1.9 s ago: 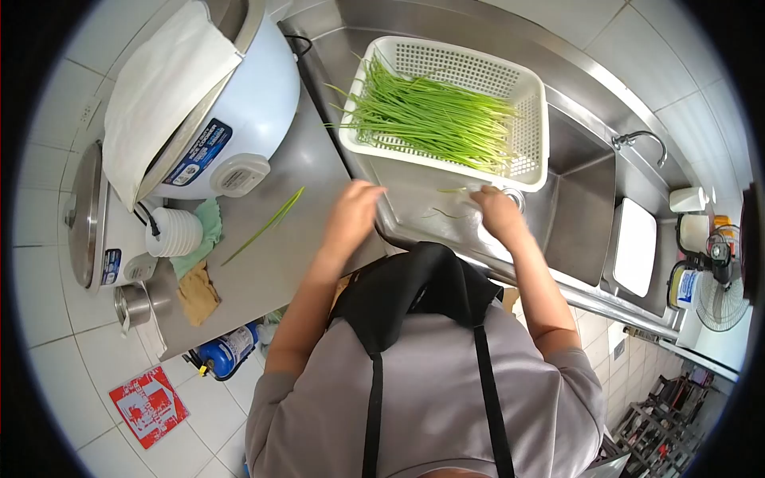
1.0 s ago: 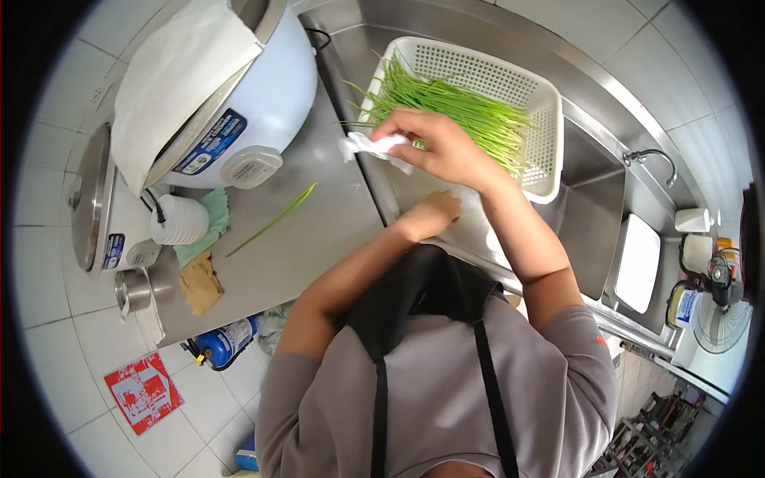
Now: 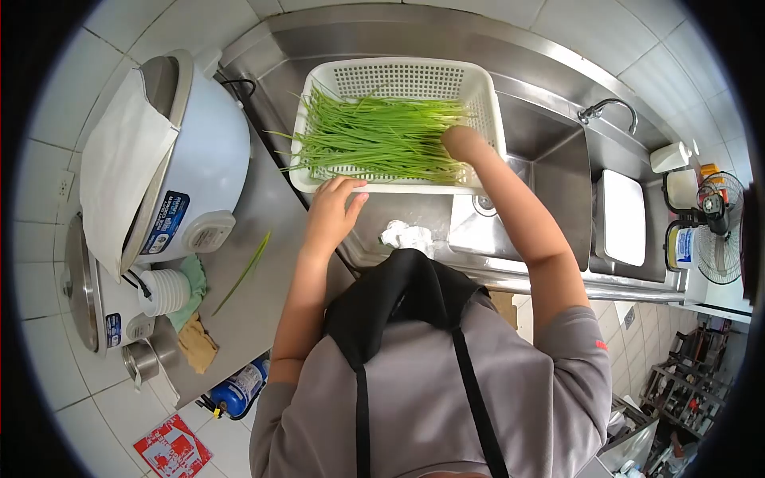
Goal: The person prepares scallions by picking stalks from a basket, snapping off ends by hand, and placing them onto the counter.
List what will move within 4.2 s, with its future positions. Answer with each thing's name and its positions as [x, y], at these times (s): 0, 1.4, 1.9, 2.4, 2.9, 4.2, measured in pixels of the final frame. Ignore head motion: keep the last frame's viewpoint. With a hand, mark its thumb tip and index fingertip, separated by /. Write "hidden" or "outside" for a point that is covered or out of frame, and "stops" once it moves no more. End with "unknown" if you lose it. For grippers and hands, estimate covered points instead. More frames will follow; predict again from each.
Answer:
green scallion stalk: hidden [356, 77] [375, 92] [379, 85] [388, 102] [396, 92]
left hand: [366, 196]/[363, 183] [360, 80]/[368, 76] [371, 89]/[382, 91] [370, 87]/[378, 87] [382, 107]/[373, 104] [396, 98]/[386, 102]
right hand: [452, 149]/[449, 147] [451, 140]/[445, 114] [370, 78]/[376, 73] [385, 81]/[386, 75] [433, 94]/[435, 90] [435, 93]/[438, 90]

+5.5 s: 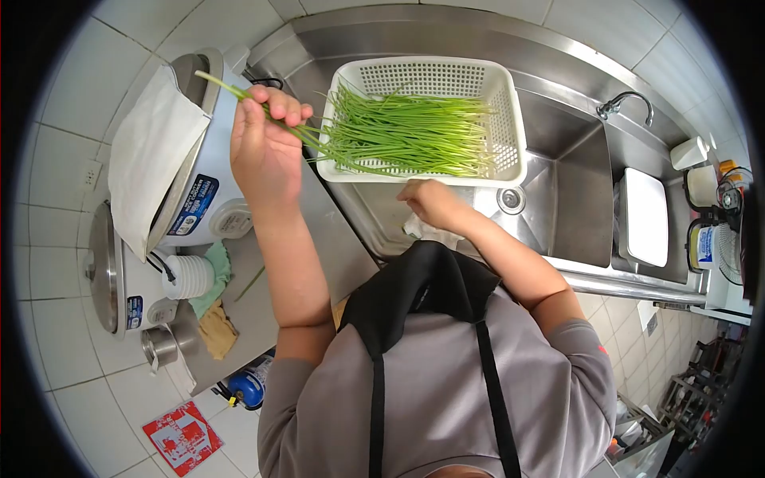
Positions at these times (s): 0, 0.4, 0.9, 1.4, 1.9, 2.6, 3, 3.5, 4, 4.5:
green scallion stalk: [293, 128] [335, 134] [335, 136] [233, 202] [251, 253] [263, 257] [268, 268] stops
left hand: [246, 99]/[264, 99] [273, 99]/[289, 101] [274, 130]/[270, 134] [187, 196]/[183, 212] [272, 238]/[272, 237] [285, 244]/[276, 232] [290, 228]/[283, 219] [336, 184]/[336, 171] [424, 92]/[420, 85] [420, 96]/[421, 87]
right hand: [410, 203]/[403, 200] [388, 153]/[383, 150] [396, 134]/[390, 143] [398, 204]/[399, 210] [421, 163]/[415, 169] [430, 209]/[427, 204] [455, 136]/[450, 134] [468, 116]/[468, 113] [467, 79]/[465, 71] [452, 74]/[447, 65]

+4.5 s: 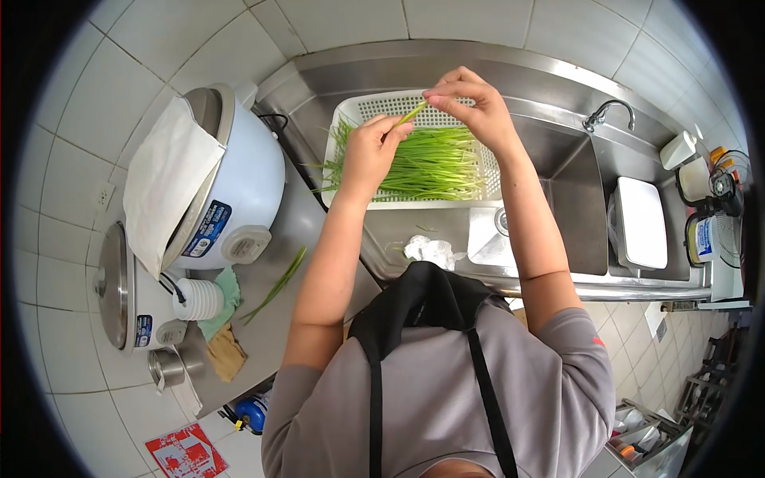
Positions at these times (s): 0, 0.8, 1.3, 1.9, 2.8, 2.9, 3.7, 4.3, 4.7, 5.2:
green scallion stalk: [394, 125] [400, 143] [372, 163] [378, 182] [353, 190] [345, 191] [368, 164] [364, 180] [347, 192] [368, 210]
left hand: [408, 127]/[410, 118] [415, 144]/[412, 130] [380, 166]/[386, 161] [377, 175]/[386, 177] [354, 190]/[357, 192] [343, 190]/[347, 192] [371, 166]/[371, 171] [363, 179]/[370, 186] [345, 187]/[355, 192] [359, 195]/[379, 207]
right hand: [434, 105]/[430, 98] [496, 68]/[487, 67] [484, 93]/[477, 87] [384, 169]/[387, 171] [421, 194]/[422, 191] [430, 192]/[435, 187] [415, 166]/[400, 153] [400, 180]/[397, 176] [402, 231]/[399, 228] [384, 162]/[384, 166]

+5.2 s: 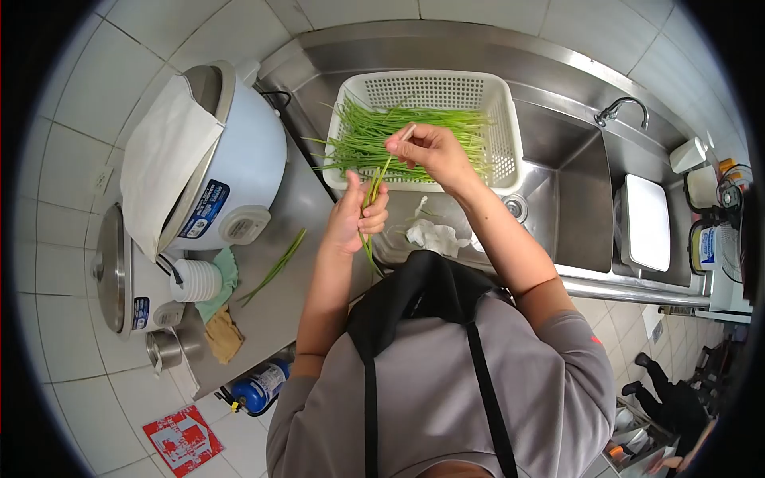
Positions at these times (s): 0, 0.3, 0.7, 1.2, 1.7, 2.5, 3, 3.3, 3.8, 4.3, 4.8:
green scallion stalk: [372, 194] [371, 181] [363, 194] [366, 195] [366, 199] [365, 205] [362, 215] [348, 222] [356, 224] stops
left hand: [363, 176]/[383, 191] [375, 171]/[389, 182] [362, 177]/[366, 195] [366, 177]/[371, 196] unknown
right hand: [391, 143]/[391, 148] [382, 157]/[384, 158] [387, 167]/[389, 166] [386, 172]/[385, 169] [414, 150]/[411, 148] [394, 179]/[395, 180] [420, 182]/[423, 182] [444, 188]/[444, 187] [413, 201]/[407, 187] [406, 182]/[408, 186] [423, 166]/[417, 169]

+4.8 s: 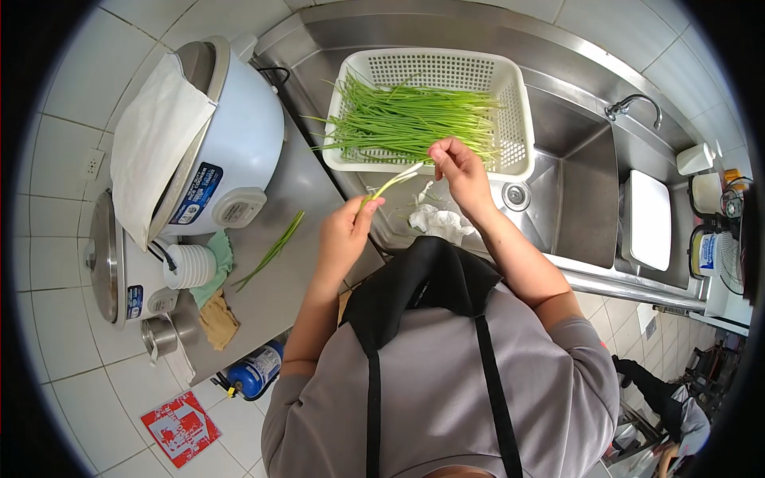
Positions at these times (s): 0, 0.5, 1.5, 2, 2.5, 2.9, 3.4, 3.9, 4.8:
green scallion stalk: [360, 209] [355, 205] [352, 201] [346, 206] [346, 209] [342, 209] [314, 213] [202, 244] [276, 239]
left hand: [373, 203]/[379, 201] [375, 197]/[385, 198] [369, 197]/[377, 207] [365, 203]/[372, 214] [364, 202]/[374, 211] [369, 194]/[382, 201] [344, 180]/[357, 191] [277, 191]/[284, 202] [308, 226]/[294, 214]
right hand: [433, 151]/[425, 154] [401, 178]/[399, 173] [406, 170]/[407, 170] [424, 182]/[425, 177] [421, 171]/[409, 156] [401, 169]/[395, 167] [439, 123]/[445, 101] [393, 147]/[396, 124] [463, 109]/[464, 109]

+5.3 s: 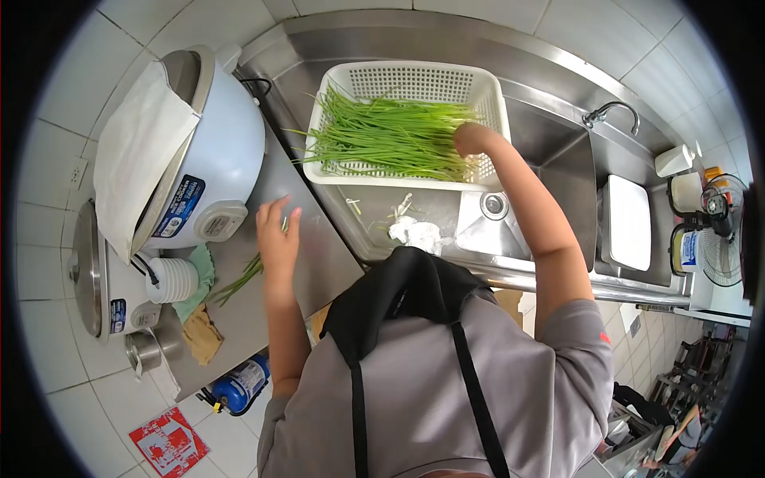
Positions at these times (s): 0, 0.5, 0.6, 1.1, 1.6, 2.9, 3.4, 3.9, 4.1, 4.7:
green scallion stalk: hidden hidden [399, 113] [364, 118] [373, 131] [267, 137] [282, 160] [348, 171] [357, 169] [361, 167]
left hand: [295, 211]/[286, 200] [377, 156]/[379, 144] [404, 131]/[404, 117] [378, 118]/[381, 121] [392, 126]/[400, 138] [211, 114]/[228, 142] [259, 141]/[282, 154] [352, 163]/[362, 153] [362, 168]/[371, 167] [361, 172]/[357, 169]
right hand: [463, 157]/[461, 150] [451, 126]/[450, 120] [441, 120]/[439, 115] [451, 113]/[446, 97] [430, 72]/[423, 79] [356, 174]/[346, 173] [380, 188]/[374, 190] [370, 160]/[370, 154] [365, 161]/[367, 156] [371, 169]/[370, 165]

